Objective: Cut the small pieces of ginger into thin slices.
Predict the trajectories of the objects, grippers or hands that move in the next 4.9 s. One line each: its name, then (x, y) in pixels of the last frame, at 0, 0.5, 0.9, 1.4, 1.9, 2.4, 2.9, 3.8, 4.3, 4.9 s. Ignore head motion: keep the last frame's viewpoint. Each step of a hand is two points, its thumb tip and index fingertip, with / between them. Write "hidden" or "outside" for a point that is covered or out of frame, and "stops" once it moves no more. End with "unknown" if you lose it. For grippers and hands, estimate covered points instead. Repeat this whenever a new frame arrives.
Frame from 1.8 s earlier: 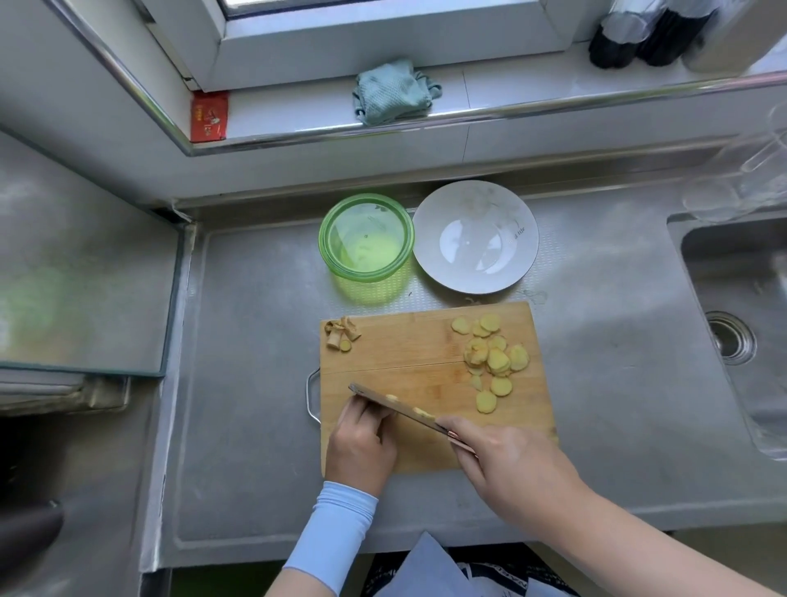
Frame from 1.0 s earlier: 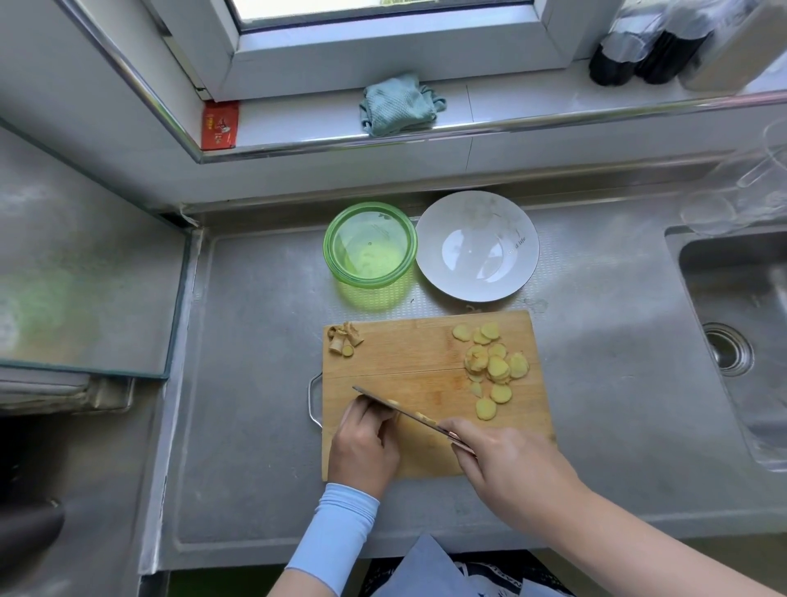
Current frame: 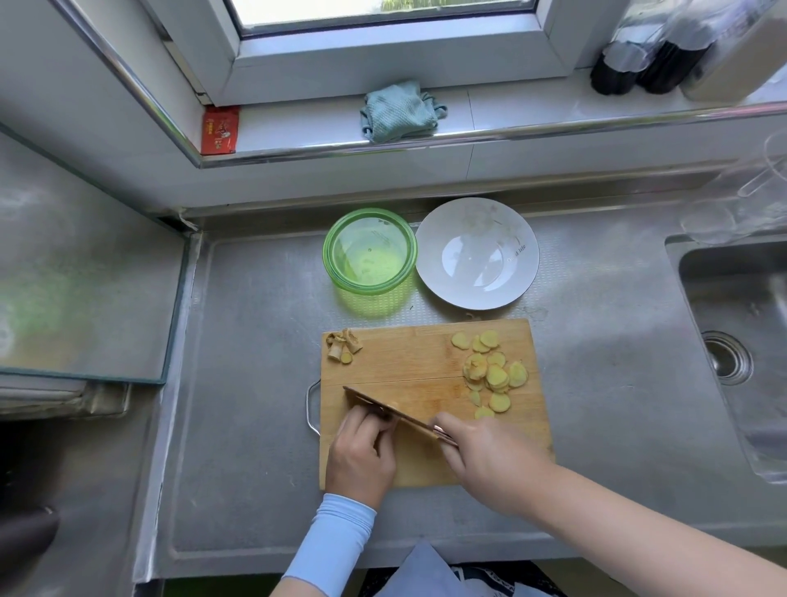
cleaver with dark handle: (418, 423) (424, 437) (428, 436) (428, 434) (413, 428) (432, 440) (432, 437) (421, 439) (431, 440) (426, 436)
right hand: (439, 433)/(437, 428) (451, 457)/(435, 436) (453, 451)/(440, 436) (453, 447)/(442, 433) (434, 444)/(427, 433) (460, 456)/(449, 442) (459, 449)/(450, 437) (450, 457)/(438, 441) (460, 458)/(449, 444) (453, 448)/(449, 442)

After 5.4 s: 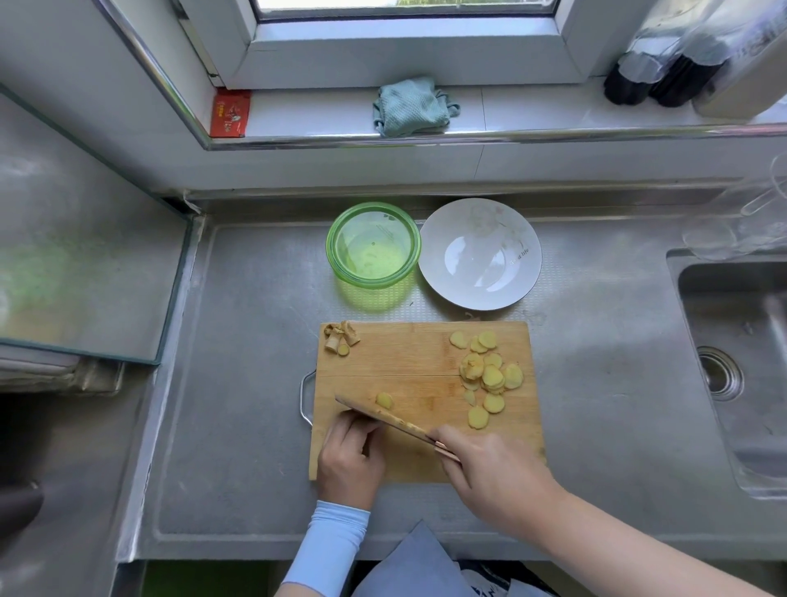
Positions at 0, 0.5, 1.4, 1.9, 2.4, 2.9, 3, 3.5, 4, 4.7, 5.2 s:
cleaver with dark handle: (413, 432) (429, 439) (409, 429) (426, 439) (407, 425) (416, 433) (421, 435) (428, 439) (406, 427) (427, 443) (402, 428)
right hand: (439, 450)/(432, 439) (456, 459)/(448, 445) (433, 446)/(435, 441) (456, 458)/(452, 448) (430, 438)/(438, 438) (443, 450)/(441, 444) (449, 453)/(447, 449) (455, 454)/(454, 452) (428, 438)/(441, 440) (456, 457)/(462, 459) (425, 437)/(436, 438)

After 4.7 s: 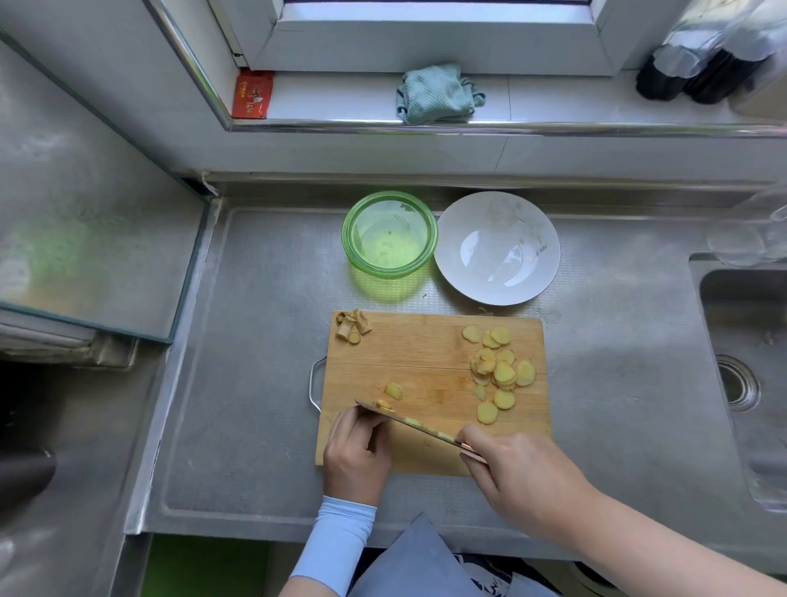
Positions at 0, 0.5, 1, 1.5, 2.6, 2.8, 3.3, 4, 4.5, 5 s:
cleaver with dark handle: (437, 434) (412, 419) (430, 431) (434, 433) (435, 441) (434, 439) (418, 431) (430, 440) (417, 431) (430, 410)
left hand: (375, 419)/(382, 420) (376, 420)/(384, 419) (378, 413)/(381, 419) (378, 421)/(381, 421) (375, 420)/(378, 425) (373, 424)/(379, 423) (373, 425)/(380, 422) (371, 424)/(377, 426) (364, 452)/(365, 446) (399, 414)/(381, 407)
right hand: (466, 450)/(471, 453) (435, 429)/(446, 431) (458, 445)/(469, 450) (462, 447)/(471, 452) (464, 456)/(476, 463) (462, 452)/(477, 461) (440, 442)/(454, 449) (456, 453)/(473, 462) (439, 441)/(453, 448) (445, 419)/(467, 438)

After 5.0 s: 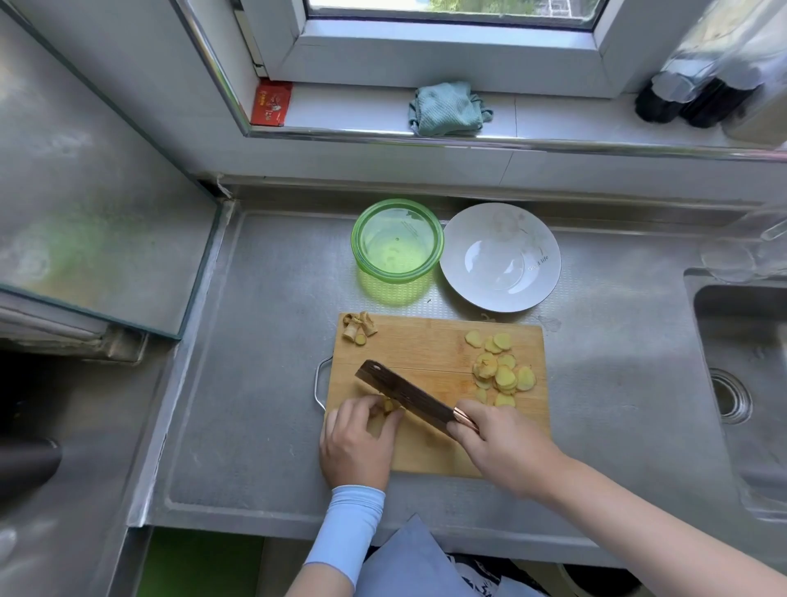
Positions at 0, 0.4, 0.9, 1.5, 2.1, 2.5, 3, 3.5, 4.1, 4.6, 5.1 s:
cleaver with dark handle: (434, 410) (438, 401) (436, 366) (434, 389) (510, 419) (535, 448) (536, 444) (508, 438) (542, 436) (580, 406) (586, 414)
small ginger piece: (387, 406) (386, 390) hidden hidden hidden hidden hidden hidden hidden hidden hidden
pile of thin ginger slices: (499, 368) (499, 368) (499, 368) (499, 368) (499, 368) (499, 368) (499, 368) (499, 368) (499, 368) (493, 374) (466, 379)
left hand: (402, 415)/(385, 407) (394, 394)/(383, 392) (349, 327)/(349, 324) (382, 410)/(380, 383) (419, 354)/(426, 343) (488, 404)/(511, 394) (444, 376)/(452, 364) (426, 393)/(426, 389) (417, 378)/(423, 353) (522, 410)/(538, 366) (470, 398)/(464, 393)
right hand: (448, 419)/(470, 437) (455, 413)/(462, 437) (454, 380)/(462, 405) (448, 408)/(459, 395) (514, 437)/(526, 411) (530, 459)/(544, 445) (546, 451)/(548, 432) (523, 448)/(527, 424) (564, 467)/(574, 470) (583, 432)/(584, 441) (598, 430)/(595, 452)

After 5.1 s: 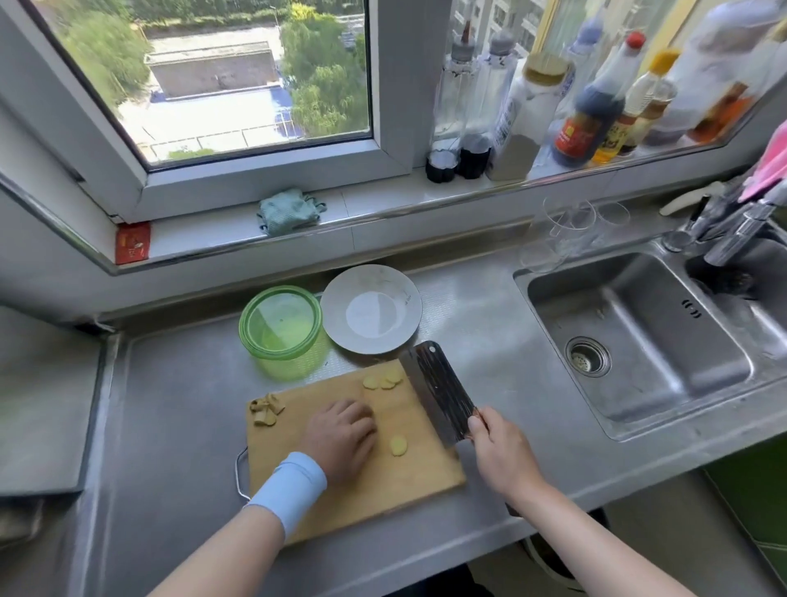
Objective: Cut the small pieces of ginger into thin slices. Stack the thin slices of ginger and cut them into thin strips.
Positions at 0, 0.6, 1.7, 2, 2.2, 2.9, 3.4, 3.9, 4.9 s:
cleaver with dark handle: (451, 410) (444, 415) (404, 401) (397, 397) stops
pile of thin ginger slices: (365, 418) (350, 425) (344, 442) (332, 445) (332, 445) (309, 436) (278, 426) (301, 432) (280, 440)
left hand: (374, 434)/(371, 431) (409, 464)/(401, 427) (348, 451)/(345, 426) (301, 442)/(300, 424) (318, 462)/(298, 428) (297, 475)/(302, 444) (318, 471)/(330, 459) (303, 452)/(306, 426) (249, 415)/(257, 378)
right hand: (475, 419)/(477, 438) (471, 416)/(473, 436) (424, 394)/(427, 404) (414, 399)/(418, 384) (412, 400)/(417, 383) (304, 452)/(323, 426) (353, 406)/(340, 399) (346, 419)/(342, 416) (295, 407)/(270, 387)

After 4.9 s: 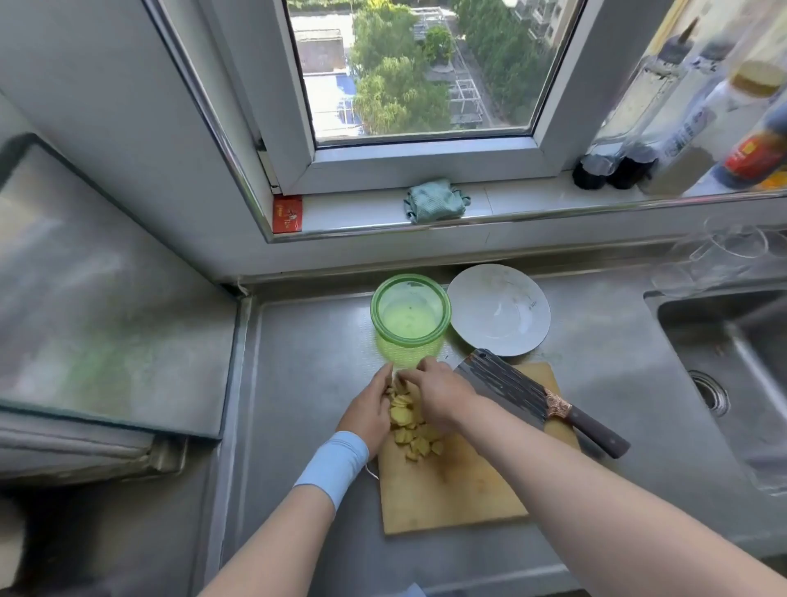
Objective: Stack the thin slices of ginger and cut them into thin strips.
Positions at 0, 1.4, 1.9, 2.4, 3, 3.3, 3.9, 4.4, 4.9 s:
pile of thin ginger slices: (409, 427) (429, 427) (409, 421) stops
small stack of ginger slices: hidden hidden (438, 452) (482, 457) (481, 455) (483, 460) stops
left hand: (384, 397)/(391, 362) (427, 446)/(428, 438) (429, 455)/(436, 450) (468, 467)/(469, 460) (476, 466)/(473, 449) (486, 485)/(481, 456) (496, 466)/(489, 448) stops
right hand: (427, 398)/(399, 373) (448, 431)/(439, 420) (447, 436)/(443, 429) (502, 432)/(485, 425) (494, 450)/(486, 446) (496, 456)/(497, 458) (512, 455)/(514, 461) (512, 465)/(500, 448) (503, 460)/(495, 442)

